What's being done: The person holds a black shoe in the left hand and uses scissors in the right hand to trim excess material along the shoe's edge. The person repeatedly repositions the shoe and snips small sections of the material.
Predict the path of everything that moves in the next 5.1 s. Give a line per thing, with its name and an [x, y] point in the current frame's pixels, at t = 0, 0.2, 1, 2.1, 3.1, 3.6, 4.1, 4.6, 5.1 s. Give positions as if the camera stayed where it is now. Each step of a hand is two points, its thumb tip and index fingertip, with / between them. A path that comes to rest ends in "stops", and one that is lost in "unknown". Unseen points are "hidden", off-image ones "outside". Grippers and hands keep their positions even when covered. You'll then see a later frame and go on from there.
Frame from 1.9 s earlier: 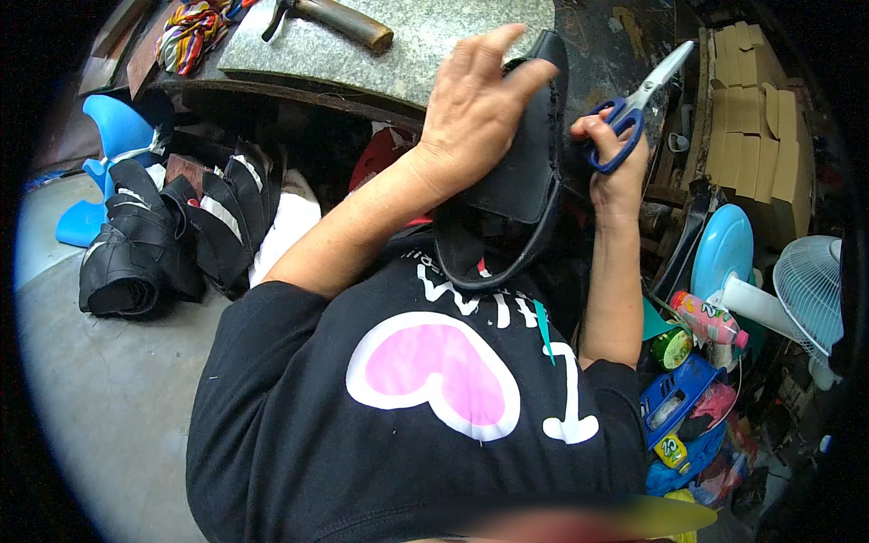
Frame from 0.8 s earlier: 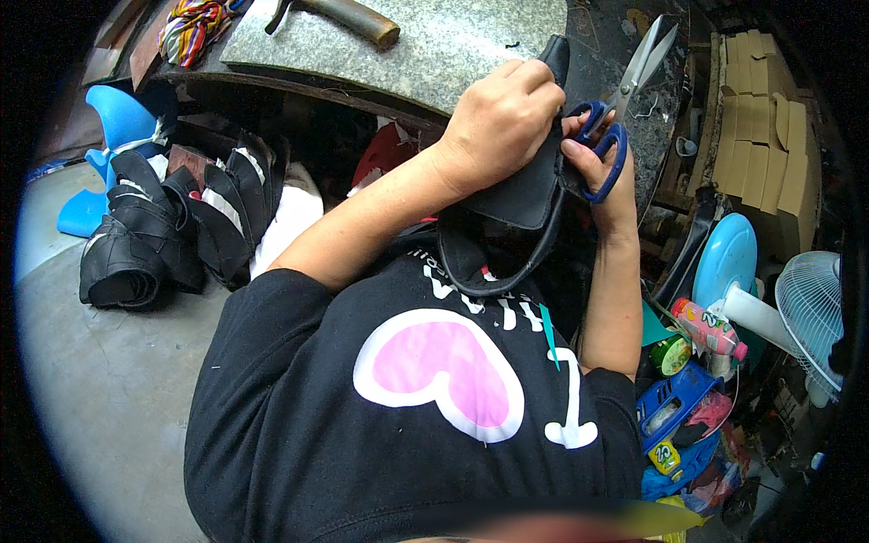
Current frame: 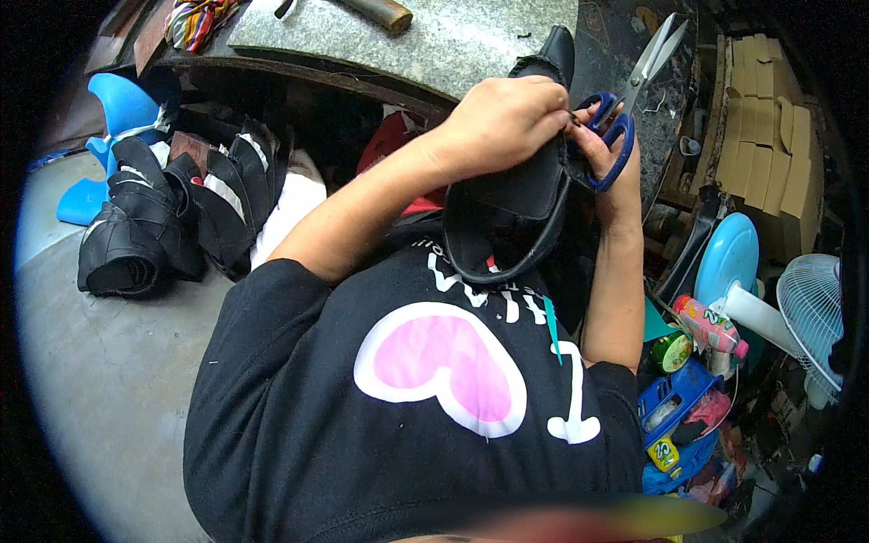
black leather shoe upper: [523, 183] [525, 166] [537, 178] [545, 189] [516, 176] [512, 172] [543, 184] [541, 176] [539, 177]
blue-handled scissors: [627, 98] [629, 98] [637, 105] [655, 137] [609, 203] [582, 197] [666, 159] [651, 130] [645, 130]
left hand: [563, 118]/[551, 108] [517, 114]/[502, 112] [534, 97]/[523, 89] [543, 148]/[536, 108] [535, 139]/[547, 128] [535, 136]/[545, 126] [564, 119]/[556, 111] [543, 109]/[547, 96] [522, 69]/[523, 82]
right hand: [577, 124]/[590, 113] [577, 122]/[589, 112] [585, 134]/[603, 126] [597, 152]/[619, 150] [665, 219]/[601, 261] [633, 228]/[570, 254] [628, 192]/[626, 167] [586, 148]/[611, 142] [596, 148]/[605, 137]

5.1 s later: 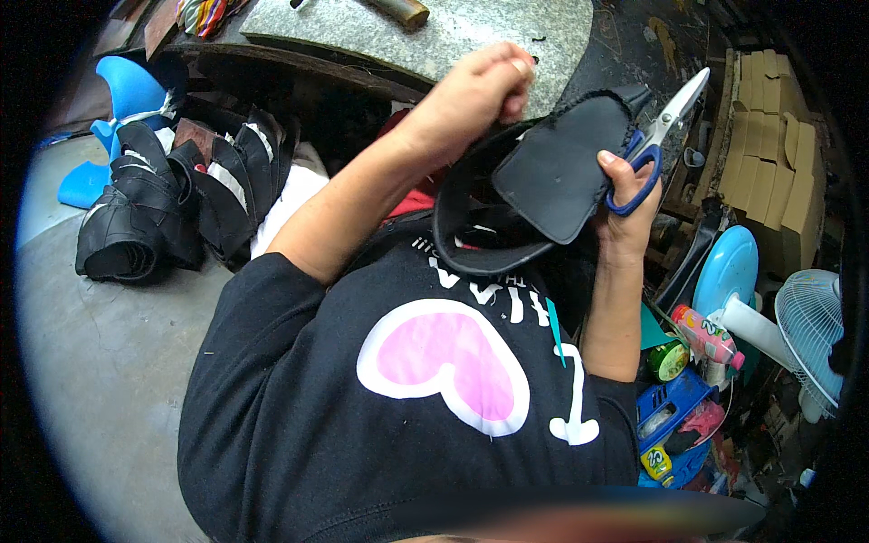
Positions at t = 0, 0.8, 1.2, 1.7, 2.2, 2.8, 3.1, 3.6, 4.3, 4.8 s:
black leather shoe upper: [546, 181] [550, 175] [556, 159] [557, 173] [558, 176] [557, 175] [560, 171] [562, 195] [577, 206] [581, 140]
blue-handled scissors: [653, 138] [664, 142] [620, 208] [590, 219] [587, 217] [635, 216] [641, 205] [621, 204] [678, 159] [727, 130]
left hand: [536, 72]/[536, 85] [544, 111]/[537, 95] [552, 109]/[551, 99] [558, 123]/[564, 116] [559, 129]/[562, 118] [547, 109]/[559, 117] [556, 109]/[556, 111] [560, 118]/[568, 130] [568, 143]/[577, 151] [574, 88]/[560, 70]
right hand: [605, 155]/[613, 144] [611, 155]/[622, 128] [671, 271]/[590, 264] [644, 259]/[568, 276] [638, 255]/[566, 276] [680, 270]/[605, 267] [623, 252]/[664, 231] [620, 251]/[648, 235] [636, 196]/[628, 155] [659, 138]/[681, 138]

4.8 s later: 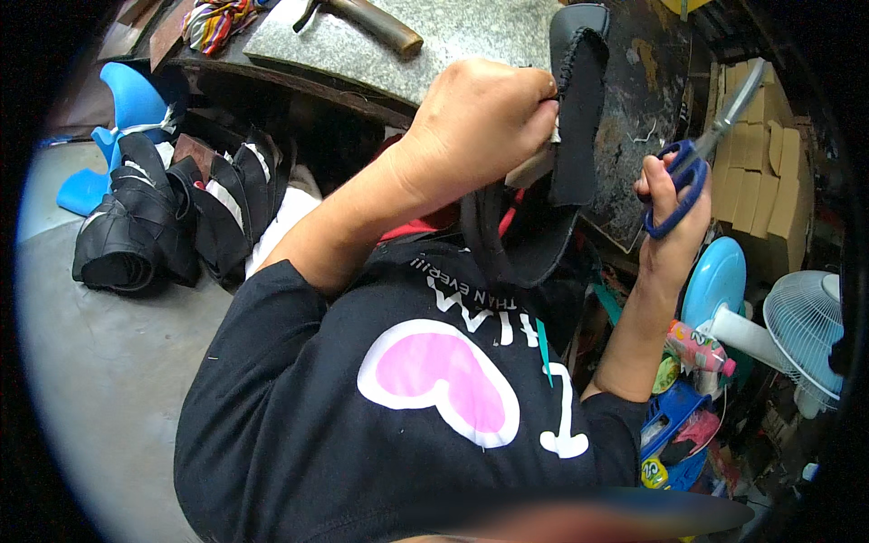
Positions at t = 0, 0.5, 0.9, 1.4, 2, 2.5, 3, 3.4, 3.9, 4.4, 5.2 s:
black leather shoe upper: [563, 163] [557, 205] [560, 218] [577, 212] [579, 192] stops
blue-handled scissors: [703, 144] [652, 123] [649, 227] [649, 225] [634, 250] [619, 275] [615, 263] [611, 256] [612, 262] [613, 249] [617, 256]
left hand: [556, 114]/[544, 97] [594, 152]/[585, 145] [613, 159]/[601, 140] [620, 177]/[608, 101] [603, 148]/[602, 118] [607, 156]/[600, 127] [606, 155]/[601, 127] [607, 159]/[599, 126] [605, 158]/[592, 126] [604, 162]/[590, 123] [600, 163]/[605, 142]
right hand: [639, 157]/[660, 156] [605, 151]/[615, 133] [655, 270]/[615, 252] [586, 255]/[615, 229] [641, 290]/[604, 274] [652, 322]/[587, 321] [637, 302]/[587, 300] [621, 290]/[584, 293] [629, 297]/[583, 299] [628, 283]/[586, 285] [633, 296]/[590, 298]

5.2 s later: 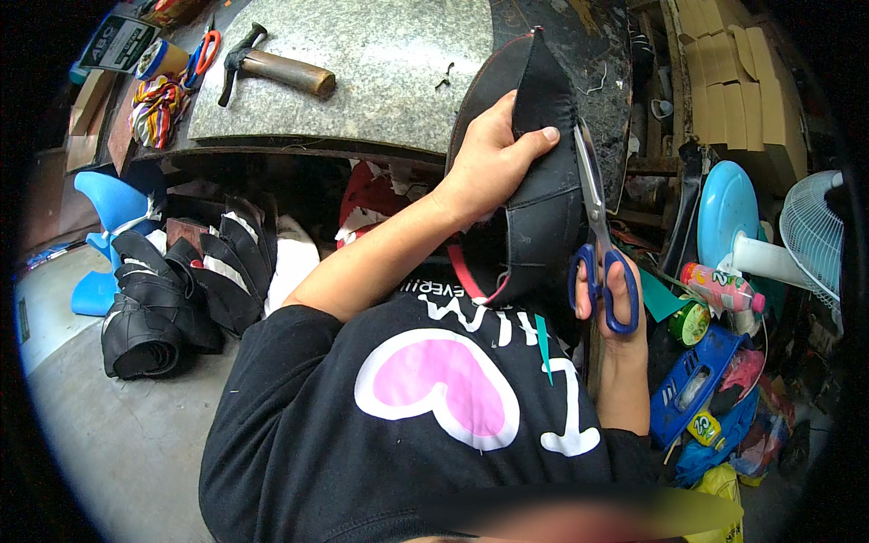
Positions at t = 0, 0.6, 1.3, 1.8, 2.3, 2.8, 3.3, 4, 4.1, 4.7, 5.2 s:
black leather shoe upper: [539, 174] [532, 177] [509, 171] [503, 182] [506, 189] [480, 184] [477, 187] [476, 186] stops
blue-handled scissors: [599, 225] [597, 217] [590, 74] [584, 76] [578, 71] [583, 55] [567, 57] [552, 74] stops
left hand: [551, 133]/[551, 107] [548, 124]/[550, 106] [491, 96]/[485, 60] [494, 93]/[492, 89] [490, 103]/[459, 102] [443, 88]/[434, 85] [466, 101]/[446, 98] [450, 123]/[449, 116] [446, 113]/[445, 106] [453, 106]/[447, 95] [461, 101]/[436, 95]
right hand: [623, 266]/[584, 275] [624, 264]/[588, 258] [538, 94]/[558, 81] [528, 98]/[553, 89] [523, 103]/[551, 91] [521, 100]/[561, 88] [511, 111]/[544, 98] [508, 107]/[531, 99] stops

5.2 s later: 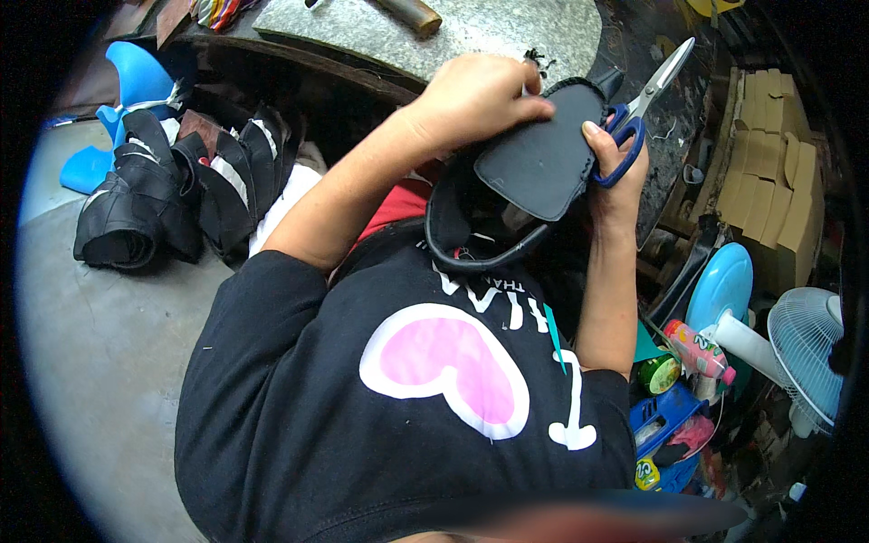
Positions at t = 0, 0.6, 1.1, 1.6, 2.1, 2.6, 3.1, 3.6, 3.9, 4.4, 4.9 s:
black leather shoe upper: [525, 172] [540, 178] [543, 175] [535, 204] [524, 207] [543, 180] [516, 169] [517, 167] [520, 178] [516, 174] [516, 208]
blue-handled scissors: [638, 109] [672, 136] [698, 152] [658, 158] [653, 152] [626, 134] [640, 136] [626, 122] [625, 123] [636, 134] [636, 140]
left hand: [552, 96]/[526, 82] [548, 95]/[538, 99] [544, 94]/[529, 96] [566, 160]/[593, 147] [555, 147]/[566, 137] [556, 157]/[563, 145] [545, 94]/[526, 81] [544, 65]/[541, 56] [561, 107]/[562, 95] [534, 81]/[538, 67] [542, 163]/[548, 153]
right hand: [591, 124]/[605, 121] [605, 143]/[637, 139] [632, 145]/[661, 148] [586, 175]/[609, 155] [581, 170]/[603, 152] [574, 156]/[594, 139] [577, 152]/[596, 141] [562, 150]/[590, 133] [561, 151]/[588, 135] [577, 152]/[591, 137] [566, 166]/[586, 147]

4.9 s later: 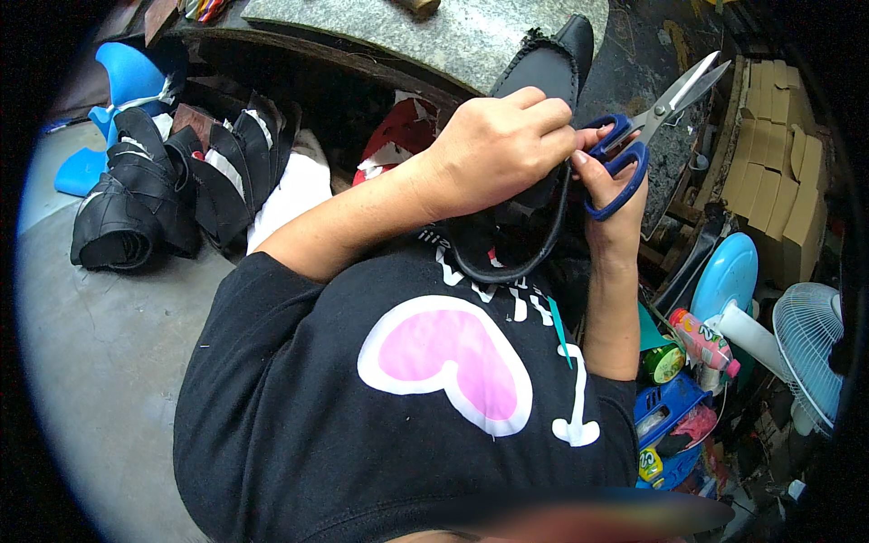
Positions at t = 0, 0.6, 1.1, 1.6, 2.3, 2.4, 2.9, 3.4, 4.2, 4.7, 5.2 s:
black leather shoe upper: [523, 197] [522, 156] [551, 140] [543, 160] [544, 176] [554, 178] [565, 162] [566, 178] [559, 221] [538, 180] [531, 178]
blue-handled scissors: [648, 128] [649, 125] [664, 112] [665, 93] [656, 85] [658, 100] [669, 93] [658, 93] [668, 133] [679, 208] [635, 210]
left hand: [550, 150]/[556, 140] [513, 120]/[489, 114] [530, 110]/[520, 50] [582, 72]/[585, 49] [600, 76]/[598, 51] [601, 91]/[603, 63] [591, 82]/[619, 64] [602, 110]/[604, 96] [583, 138]/[610, 92] [548, 41]/[563, 35] [544, 26]/[564, 24]
right hand: [575, 153]/[596, 134] [581, 147]/[607, 131] [594, 136]/[621, 122] [598, 112]/[627, 105] [612, 101]/[620, 91] [617, 104]/[620, 93] [627, 102]/[630, 95] [609, 107]/[619, 100] [618, 148]/[621, 137] [654, 243]/[672, 233] [620, 253]/[655, 233]

